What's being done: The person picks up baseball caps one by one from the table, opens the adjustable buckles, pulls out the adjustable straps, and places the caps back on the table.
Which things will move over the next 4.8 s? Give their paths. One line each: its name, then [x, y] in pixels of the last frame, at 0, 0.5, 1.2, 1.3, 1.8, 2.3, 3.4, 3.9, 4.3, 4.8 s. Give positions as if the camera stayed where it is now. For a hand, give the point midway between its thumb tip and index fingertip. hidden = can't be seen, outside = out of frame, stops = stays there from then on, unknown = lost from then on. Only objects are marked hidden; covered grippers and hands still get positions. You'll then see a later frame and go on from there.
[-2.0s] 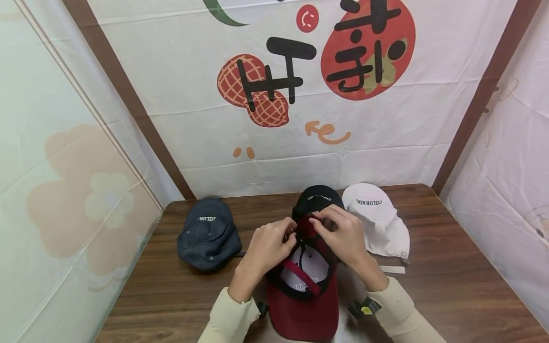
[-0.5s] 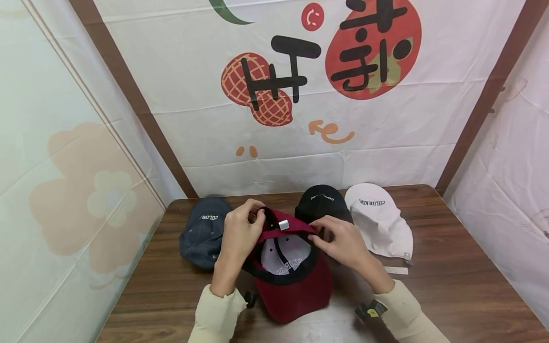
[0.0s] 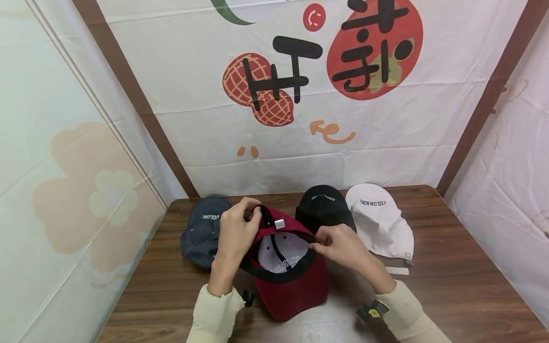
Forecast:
burgundy baseball cap: [287, 261] [283, 252] [283, 228] [283, 225] [278, 208] [282, 197] [313, 187] [328, 183] [338, 178] [350, 178]
left hand: [248, 205] [245, 201] [244, 196] [244, 196] [243, 196] [253, 198] [290, 196] [307, 191] [318, 190] [331, 192]
right hand: [302, 245] [299, 239] [300, 218] [300, 215] [301, 204] [308, 195] [337, 181] [351, 182] [362, 179] [374, 178]

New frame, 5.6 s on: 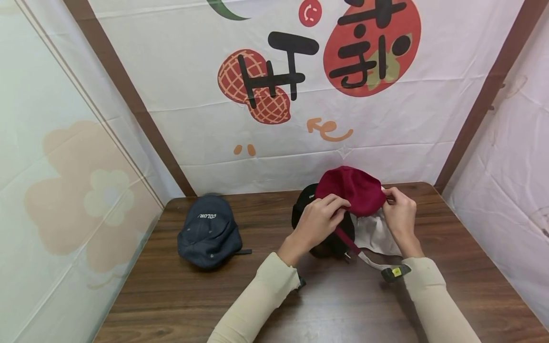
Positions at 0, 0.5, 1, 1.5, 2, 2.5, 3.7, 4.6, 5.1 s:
burgundy baseball cap: [351, 192] [352, 198] [352, 200] stops
left hand: [335, 208] [339, 215] [338, 219] [339, 220] [338, 221] [334, 221] [314, 217] [278, 217] [263, 219]
right hand: [371, 192] [373, 200] [372, 202] [373, 199] [371, 197] [369, 195] [343, 201] [316, 209] [299, 216]

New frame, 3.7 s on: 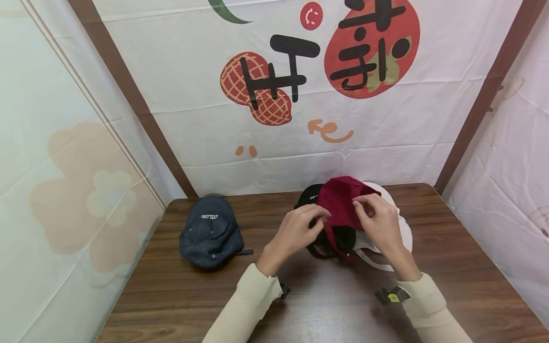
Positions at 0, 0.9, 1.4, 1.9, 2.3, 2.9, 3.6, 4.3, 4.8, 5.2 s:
left hand: [315, 217] [279, 216] [265, 219] [248, 225] [237, 227] [215, 231] [201, 235] [197, 240] [195, 243] [194, 247]
right hand: [343, 202] [317, 209] [300, 216] [283, 224] [276, 228] [266, 228] [247, 233] [231, 245] [223, 248] [222, 256]

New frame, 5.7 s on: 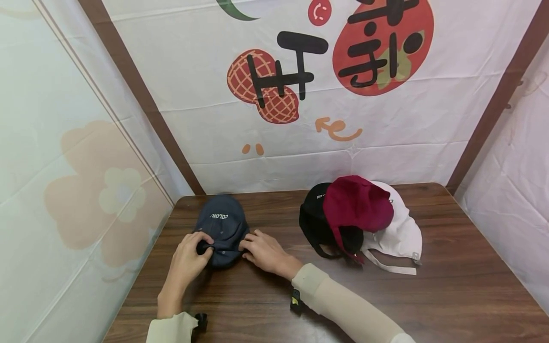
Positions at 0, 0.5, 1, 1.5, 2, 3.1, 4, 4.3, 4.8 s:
blue-gray baseball cap: [221, 232] [223, 231] [225, 232] [227, 232] [230, 232] [233, 236] [236, 240] stops
left hand: [201, 245] [203, 244] [205, 242] [206, 239] [209, 233] [211, 219] [213, 213] [214, 212] [215, 208]
right hand: [230, 253] [233, 251] [235, 248] [237, 245] [240, 240] [245, 227] [250, 237] [254, 233] [256, 226]

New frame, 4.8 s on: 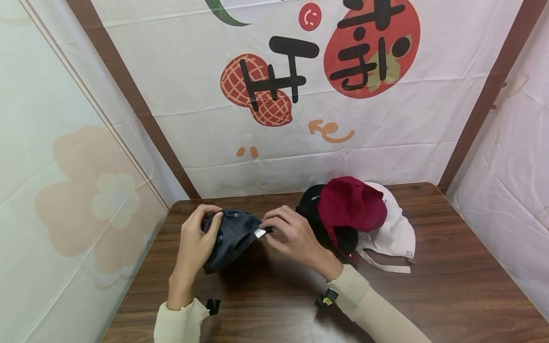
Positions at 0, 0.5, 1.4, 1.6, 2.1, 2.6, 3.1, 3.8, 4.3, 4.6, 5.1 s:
blue-gray baseball cap: [232, 241] [236, 241] [266, 254] [273, 256] [282, 256] [289, 253] [290, 254] [294, 254] stops
left hand: [210, 211] [212, 211] [233, 214] [241, 216] [242, 212] [247, 206] [273, 209] stops
right hand: [252, 229] [255, 223] [263, 220] [265, 220] [272, 214] [279, 209] [278, 207] [281, 202] [278, 208] [278, 210] [281, 212]

